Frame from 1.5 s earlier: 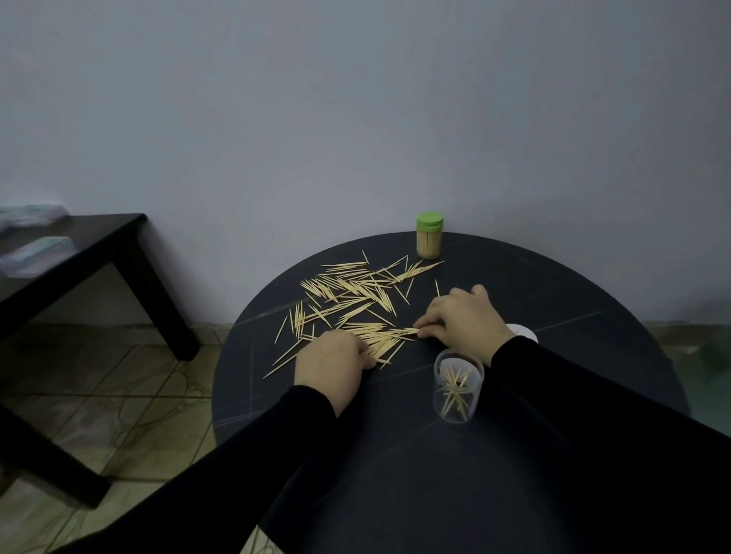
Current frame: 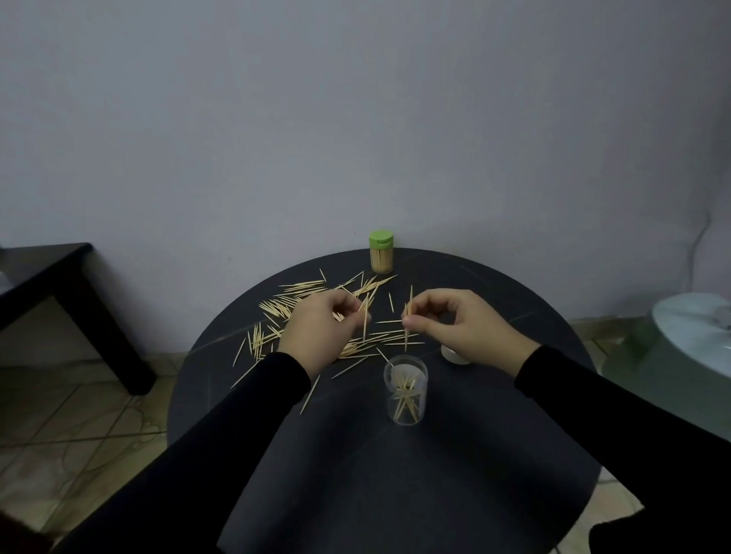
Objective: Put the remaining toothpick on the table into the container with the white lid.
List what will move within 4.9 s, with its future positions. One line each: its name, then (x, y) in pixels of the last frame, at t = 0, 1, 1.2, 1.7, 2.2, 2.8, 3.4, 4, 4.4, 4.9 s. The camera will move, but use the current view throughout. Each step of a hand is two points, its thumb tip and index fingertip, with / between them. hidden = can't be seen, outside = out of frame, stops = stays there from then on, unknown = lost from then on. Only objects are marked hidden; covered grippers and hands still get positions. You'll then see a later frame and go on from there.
small bunch of toothpicks: hidden hidden hidden hidden hidden hidden (362, 333) (361, 330) (361, 333) (390, 308)
small bunch of toothpicks: hidden hidden hidden hidden hidden hidden (378, 326) (387, 318) (405, 317) (403, 308)
left hand: (369, 311)/(364, 316) (385, 325)/(388, 336) (375, 382)/(362, 364) (349, 375)/(334, 358) (345, 348)/(341, 330) (342, 328)/(342, 330) (343, 327)/(343, 328) (351, 325)/(349, 329) (359, 338)/(358, 339) (395, 314)/(396, 313)
right hand: (401, 323)/(401, 321) (414, 329)/(409, 329) (407, 344)/(408, 328) (375, 356)/(390, 345) (380, 336)/(390, 295) (380, 323)/(369, 297) (382, 318)/(376, 316) (393, 312)/(391, 312) (410, 319)/(408, 319) (397, 314)/(390, 311)

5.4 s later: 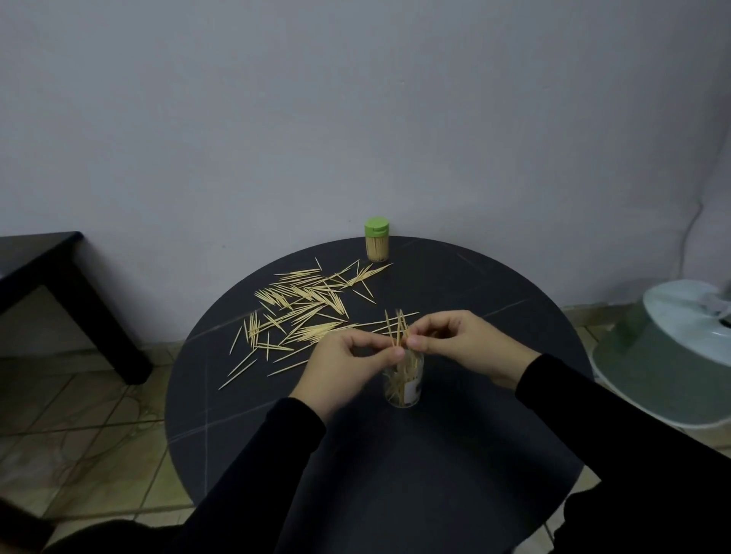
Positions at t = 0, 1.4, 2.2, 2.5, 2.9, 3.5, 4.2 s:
clear plastic toothpick container: (402, 378) (402, 378) (402, 378) (402, 378) (402, 378) (403, 372) (375, 338)
small bunch of toothpicks: hidden hidden (355, 324) (359, 300) (384, 331) hidden hidden
small bunch of toothpicks: hidden (368, 320) (382, 317) (397, 297) (401, 322) hidden hidden
left hand: (402, 353)/(404, 343) (338, 319)/(344, 320) (347, 318)/(349, 314) (361, 291)/(361, 269) (383, 317)/(377, 302) (387, 333)/(391, 325) (338, 336)/(337, 320)
right hand: (405, 340)/(398, 338) (369, 314)/(370, 307) (391, 315)/(387, 306) (391, 286)/(380, 285) (394, 312)/(382, 316) (403, 360)/(390, 326) (370, 343)/(368, 309)

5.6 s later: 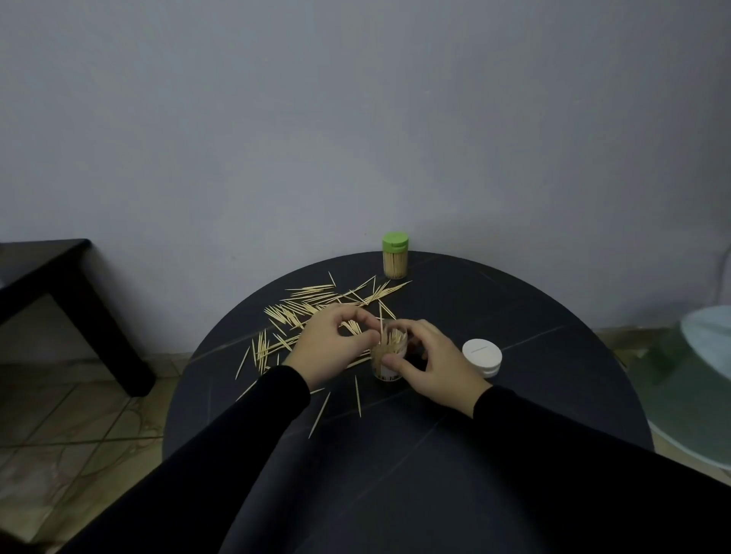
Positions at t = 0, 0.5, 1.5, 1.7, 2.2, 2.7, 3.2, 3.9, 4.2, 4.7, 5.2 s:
small bunch of toothpicks: hidden hidden hidden hidden hidden hidden hidden hidden (382, 322) (381, 317) (392, 297)
left hand: (380, 331)/(381, 326) (345, 371)/(345, 360) (342, 303)/(347, 299) (333, 282)/(336, 274) (323, 278)/(334, 276) (318, 280)/(327, 277) (330, 293)/(332, 293) (351, 318)/(358, 301) (359, 312)/(364, 310) (362, 313)/(364, 309) (355, 303)/(355, 303)
right hand: (384, 358)/(385, 323) (399, 322)/(385, 324) (386, 299)/(377, 289) (384, 284)/(365, 275) (377, 282)/(362, 284) (338, 295)/(336, 282) (363, 304)/(362, 303) (372, 323)/(379, 302) (382, 315)/(378, 311) (386, 311)/(384, 308) (390, 299)/(388, 294)

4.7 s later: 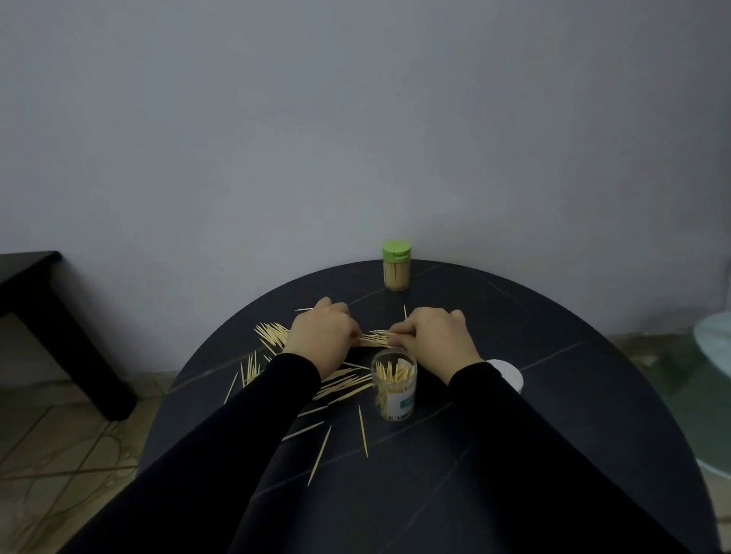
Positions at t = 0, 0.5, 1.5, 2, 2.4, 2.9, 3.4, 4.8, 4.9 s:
small bunch of toothpicks: (365, 337) (368, 324) (386, 326) hidden hidden hidden hidden hidden hidden
small bunch of toothpicks: (385, 335) (398, 314) (408, 329) hidden hidden hidden hidden hidden hidden
left hand: (364, 331)/(365, 327) (357, 322)/(357, 322) (393, 342)/(396, 337) (360, 338)/(363, 326) (361, 339)/(374, 317) (360, 335)/(363, 328) (357, 336)/(360, 330) (355, 334)/(356, 332) (356, 330)/(358, 327)
right hand: (390, 328)/(387, 324) (396, 317)/(393, 311) (397, 343)/(393, 337) (402, 337)/(405, 309) (419, 325)/(391, 306) (404, 319)/(400, 320) (415, 326)/(430, 319) (399, 327)/(399, 328) (398, 328)/(397, 329)

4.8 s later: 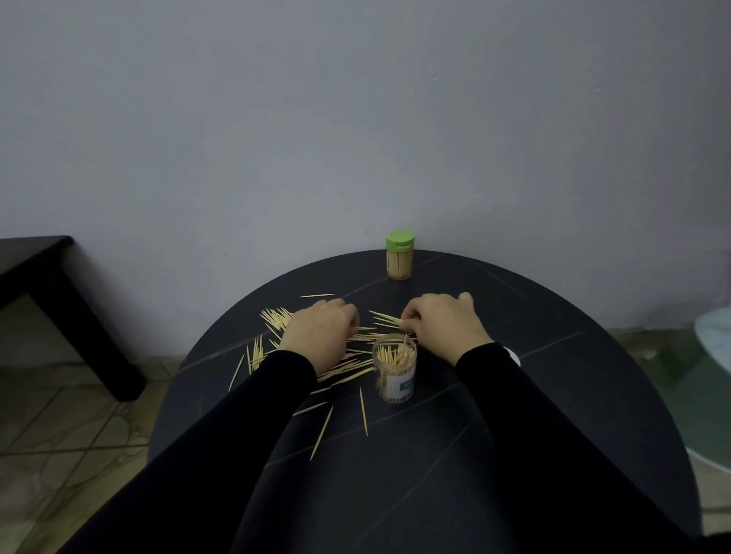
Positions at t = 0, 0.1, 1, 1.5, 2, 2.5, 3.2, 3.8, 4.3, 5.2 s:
clear plastic toothpick container: (395, 369) (395, 369) (395, 369) (395, 369) (396, 377) (396, 391) stops
small bunch of toothpicks: (388, 320) (388, 320) (403, 309) hidden hidden hidden hidden hidden hidden hidden
small bunch of toothpicks: hidden hidden hidden hidden hidden hidden hidden hidden (363, 344) (358, 322)
left hand: (358, 319)/(358, 318) (359, 315)/(360, 313) (374, 318)/(368, 302) (380, 336)/(383, 309) (415, 375)/(414, 341) (367, 391)/(339, 393) (347, 381)/(349, 381) (357, 341)/(352, 342) (350, 337)/(345, 338) (347, 323)/(350, 320)
right hand: (400, 314)/(400, 315) (399, 315)/(398, 316) (396, 319)/(391, 317) (393, 369)/(389, 326) (394, 381)/(391, 347) (415, 362)/(399, 343) (388, 343)/(388, 337) (406, 330)/(400, 323) (393, 327)/(391, 326) (405, 324)/(401, 321)

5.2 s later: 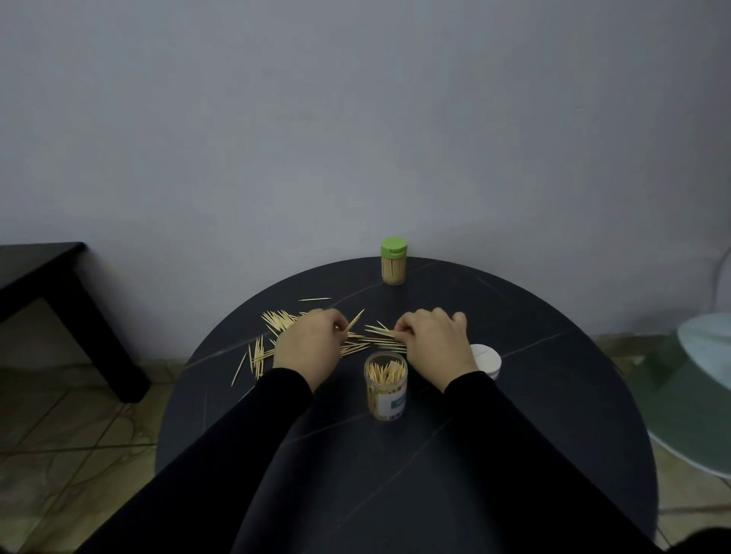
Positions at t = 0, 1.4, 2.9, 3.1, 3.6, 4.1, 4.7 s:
small bunch of toothpicks: (353, 322) (381, 361) hidden hidden hidden hidden hidden
small bunch of toothpicks: (385, 331) (390, 357) hidden hidden hidden hidden hidden
small bunch of toothpicks: hidden hidden (357, 338) (357, 341) (354, 342) (357, 336) (373, 319)
small bunch of toothpicks: hidden hidden (378, 331) (379, 330) (377, 341) (387, 330) (399, 324)
left hand: (343, 323)/(345, 321) (376, 357)/(381, 342) (347, 333)/(349, 333) (350, 331)/(349, 329) (343, 337)/(342, 323) (352, 330)/(348, 330) (372, 323)/(379, 318)
right hand: (396, 324)/(393, 322) (382, 374)/(386, 341) (385, 332)/(388, 326) (373, 332)/(391, 311) (380, 331)/(382, 327) (395, 323)/(393, 322) (392, 333)/(391, 331)

